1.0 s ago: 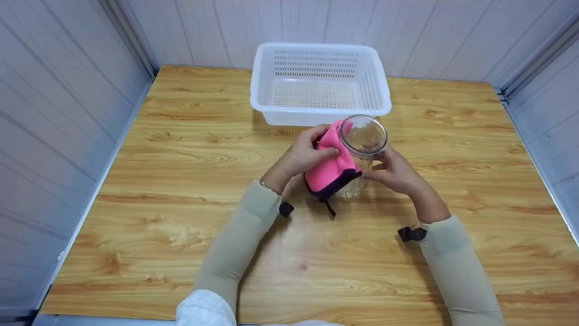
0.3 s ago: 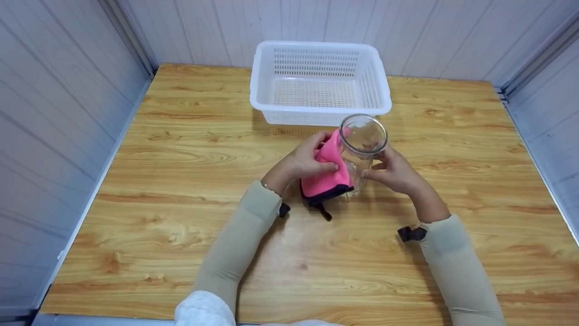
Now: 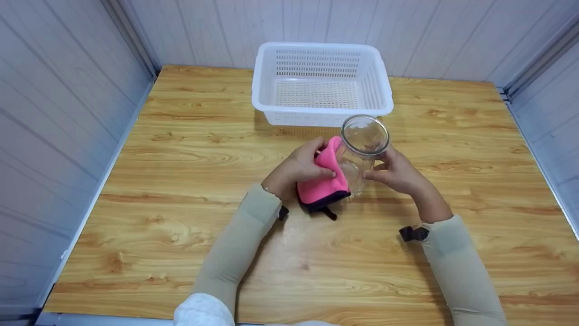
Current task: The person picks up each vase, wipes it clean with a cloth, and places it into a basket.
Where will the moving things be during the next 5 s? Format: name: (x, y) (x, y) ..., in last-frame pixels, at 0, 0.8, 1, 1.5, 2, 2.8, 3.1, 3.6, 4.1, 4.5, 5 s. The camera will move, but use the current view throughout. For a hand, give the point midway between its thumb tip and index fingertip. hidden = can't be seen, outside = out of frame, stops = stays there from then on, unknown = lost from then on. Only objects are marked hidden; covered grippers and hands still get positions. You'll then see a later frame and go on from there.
pink cloth with black trim: (323, 177) (318, 179) (321, 171) (331, 163) (323, 169) (305, 179) stops
left hand: (331, 162) (327, 159) (330, 151) (339, 138) (334, 146) (313, 167) (308, 141) (301, 108) stops
right hand: (360, 155) (361, 156) (360, 157) (360, 157) (360, 157) (360, 157) (360, 157) (362, 150) (356, 145) (356, 143) (363, 138)

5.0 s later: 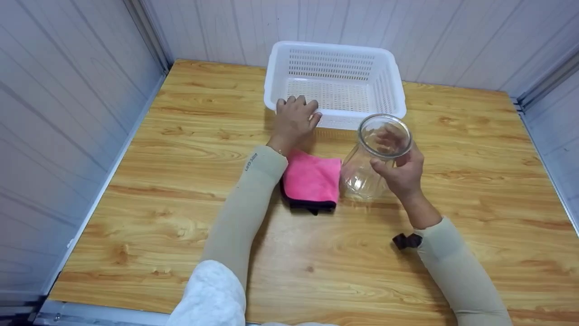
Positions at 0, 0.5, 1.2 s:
clear glass vase: (374, 158) (388, 140) (386, 93)
right hand: (375, 142) (390, 121) (380, 76)

